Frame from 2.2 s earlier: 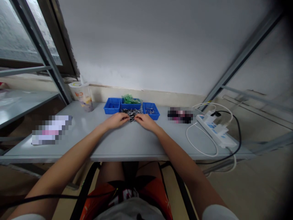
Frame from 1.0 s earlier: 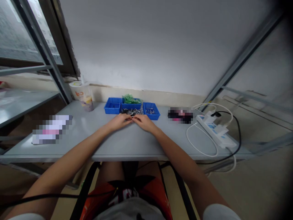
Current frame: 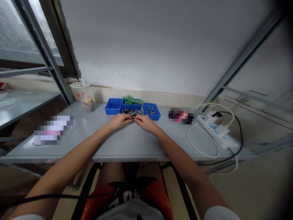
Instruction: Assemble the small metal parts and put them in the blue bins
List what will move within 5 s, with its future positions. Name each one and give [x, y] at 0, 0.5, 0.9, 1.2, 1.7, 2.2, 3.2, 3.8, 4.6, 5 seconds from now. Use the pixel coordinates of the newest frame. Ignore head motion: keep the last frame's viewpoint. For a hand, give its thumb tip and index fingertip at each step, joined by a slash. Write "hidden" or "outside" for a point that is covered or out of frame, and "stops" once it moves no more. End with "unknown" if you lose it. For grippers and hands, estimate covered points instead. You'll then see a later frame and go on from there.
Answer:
left hand: [132, 121]/[131, 121] [130, 119]/[130, 119] [130, 117]/[130, 118] [131, 121]/[132, 122] [132, 118]/[132, 118] [130, 122]/[131, 123] [127, 122]/[126, 123] [118, 121]/[119, 120] [129, 119]/[129, 121] [130, 118]/[130, 119]

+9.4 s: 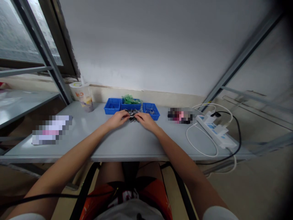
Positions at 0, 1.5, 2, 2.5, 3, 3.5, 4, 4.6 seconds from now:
right hand: [135, 116]/[134, 118] [134, 122]/[131, 123] [135, 116]/[134, 117] [136, 116]/[134, 117] [136, 122]/[133, 122] [135, 116]/[133, 117] [135, 120]/[133, 121] [136, 119]/[134, 121]

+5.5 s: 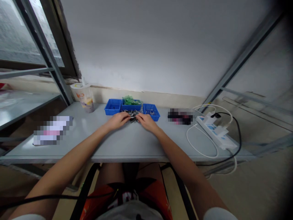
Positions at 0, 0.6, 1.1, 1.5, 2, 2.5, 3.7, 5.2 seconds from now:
right hand: [136, 116]/[138, 121] [136, 117]/[135, 117] [139, 118]/[136, 119] [148, 111]/[147, 107] [136, 122]/[132, 121] [135, 123]/[132, 124] [134, 125]/[131, 125] [136, 119]/[136, 118]

